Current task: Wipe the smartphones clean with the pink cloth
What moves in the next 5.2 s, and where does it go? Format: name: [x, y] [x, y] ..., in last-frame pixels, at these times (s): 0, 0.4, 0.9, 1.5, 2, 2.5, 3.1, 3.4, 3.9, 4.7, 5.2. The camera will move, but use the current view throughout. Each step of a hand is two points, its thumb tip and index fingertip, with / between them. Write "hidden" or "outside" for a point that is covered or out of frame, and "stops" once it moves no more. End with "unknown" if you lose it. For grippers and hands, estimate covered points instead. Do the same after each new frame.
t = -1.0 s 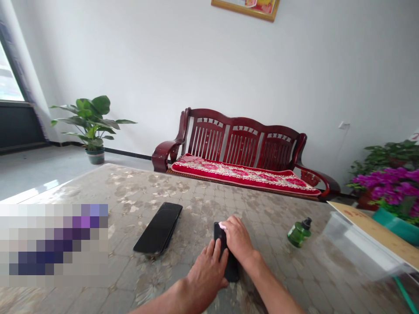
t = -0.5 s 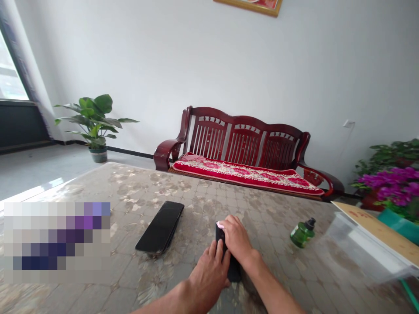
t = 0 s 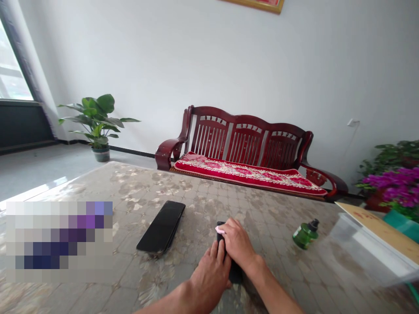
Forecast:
pink cloth: [219, 229] [219, 233] [221, 230] [225, 230] [227, 227] [227, 229] [221, 231] [219, 231] [218, 233] [219, 225] [228, 224]
left hand: [232, 287]/[229, 251] [233, 287]/[230, 252] [232, 287]/[230, 251] [231, 286]/[230, 251] [231, 285]/[230, 252] [232, 286]/[231, 252] [231, 285]/[230, 251] [231, 285]/[230, 251] [232, 287]/[230, 252] [232, 285]/[231, 250] [221, 267]/[231, 252]
right hand: [225, 231]/[217, 232] [225, 234]/[216, 235] [227, 231]/[219, 232] [230, 232]/[222, 232] [232, 228]/[224, 228] [233, 231]/[224, 232] [227, 233]/[218, 233] [224, 232]/[216, 234] [223, 233]/[215, 235] [223, 227]/[215, 227] [233, 228]/[225, 225]

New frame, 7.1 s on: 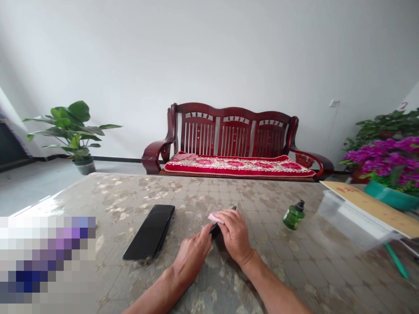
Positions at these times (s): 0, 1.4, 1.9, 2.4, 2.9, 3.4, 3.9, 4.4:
blue-backed smartphone: [216, 229] [216, 229] [218, 227] [219, 227] [215, 229] [213, 224] [213, 223] [209, 220]
pink cloth: [215, 217] [223, 211] [228, 207] [234, 205] [230, 207] [232, 209] [233, 208] [222, 222]
left hand: [207, 236]/[213, 228] [205, 234]/[210, 227] [206, 235]/[210, 228] [206, 237]/[210, 231] [209, 236]/[207, 240] [204, 230]/[204, 232] [205, 230]/[205, 232] [203, 227]/[202, 226]
right hand: [219, 221]/[213, 215] [228, 214]/[221, 209] [233, 211]/[227, 206] [238, 207]/[235, 204] [235, 213]/[227, 204] [235, 212]/[229, 206] [235, 208]/[230, 202] [220, 218]/[214, 219]

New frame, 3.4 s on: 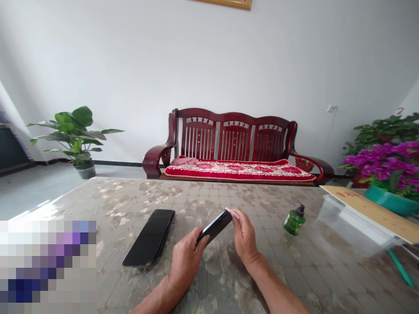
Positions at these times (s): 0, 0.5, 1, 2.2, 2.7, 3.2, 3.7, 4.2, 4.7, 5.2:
blue-backed smartphone: [213, 229] [213, 228] [209, 225] [208, 230] [214, 243] [217, 244] [266, 282] [336, 269] [328, 251] [328, 250]
pink cloth: [232, 214] [233, 212] [222, 227] [225, 222] [224, 223] [224, 225] stops
left hand: [204, 235]/[204, 237] [205, 236]/[205, 237] [203, 232]/[202, 231] [209, 235]/[208, 231] [209, 232]/[217, 235] unknown
right hand: [235, 217]/[229, 210] [236, 213]/[230, 206] [220, 223]/[214, 224] [220, 222]/[223, 210] [218, 240]/[209, 225] [209, 244]/[207, 232] [254, 288]/[244, 242] [317, 261]/[327, 241] [311, 245]/[322, 231] [311, 242]/[324, 231]

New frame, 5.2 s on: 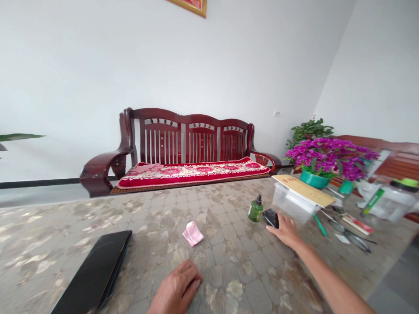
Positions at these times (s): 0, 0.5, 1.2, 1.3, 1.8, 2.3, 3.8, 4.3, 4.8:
blue-backed smartphone: [280, 228] [281, 227] [285, 236] stops
pink cloth: [192, 234] [192, 234] [192, 234] [192, 234] [192, 234] [193, 235] hidden [199, 224] [200, 224]
black smartphone: [94, 272] [94, 272] [94, 272] [94, 272] [94, 272] [80, 283] [167, 251] [173, 249] [178, 245]
green spray bottle: [255, 209] [255, 209] [253, 203] [251, 200] stops
left hand: [200, 278]/[200, 290] [200, 277]/[199, 290] [200, 276]/[199, 290] [200, 276]/[199, 290] [189, 266]/[196, 267] [138, 244]/[135, 224] [178, 262]/[171, 236] [188, 252]/[176, 233] [192, 246]/[179, 230]
right hand: [269, 225]/[277, 213] [269, 225]/[273, 217] [251, 211]/[255, 212] [251, 208]/[254, 209] [210, 225]/[210, 220] [191, 228]/[192, 231] unknown

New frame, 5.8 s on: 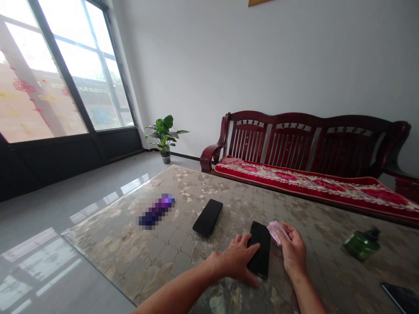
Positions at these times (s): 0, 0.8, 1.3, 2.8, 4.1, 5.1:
pink cloth: [277, 232] [259, 230] [256, 225] [257, 234] [252, 224] [257, 221]
black smartphone: [258, 249] [256, 246] [256, 244] [256, 242] [256, 240] [258, 231]
left hand: [261, 292]/[261, 245] [258, 280]/[260, 250] [258, 275]/[258, 248] [258, 275]/[259, 247] [256, 269]/[257, 253] [259, 252]/[260, 237]
right hand: [278, 228]/[282, 224] [268, 244]/[257, 232] [265, 240]/[254, 225] [264, 253]/[255, 235] [261, 240]/[250, 225] [264, 235]/[253, 222]

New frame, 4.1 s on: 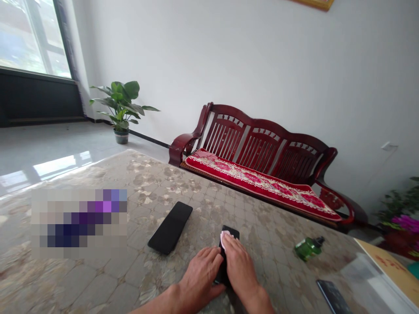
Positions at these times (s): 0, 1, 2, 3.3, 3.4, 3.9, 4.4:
pink cloth: [225, 237] [230, 233] [234, 225] [233, 233] [235, 227] [233, 224] [233, 223]
black smartphone: [227, 255] [229, 244] [229, 237] stops
left hand: [221, 287]/[224, 267] [226, 266]/[229, 248] [222, 259]/[227, 243] [222, 258]/[228, 243] [222, 259]/[228, 244] [220, 257]/[228, 243] [220, 257]/[228, 240]
right hand: [230, 251]/[220, 233] [234, 246]/[224, 230] [238, 236]/[229, 221] [238, 245]/[229, 228] [238, 239]/[230, 224] [236, 234]/[228, 221] [236, 232]/[228, 220]

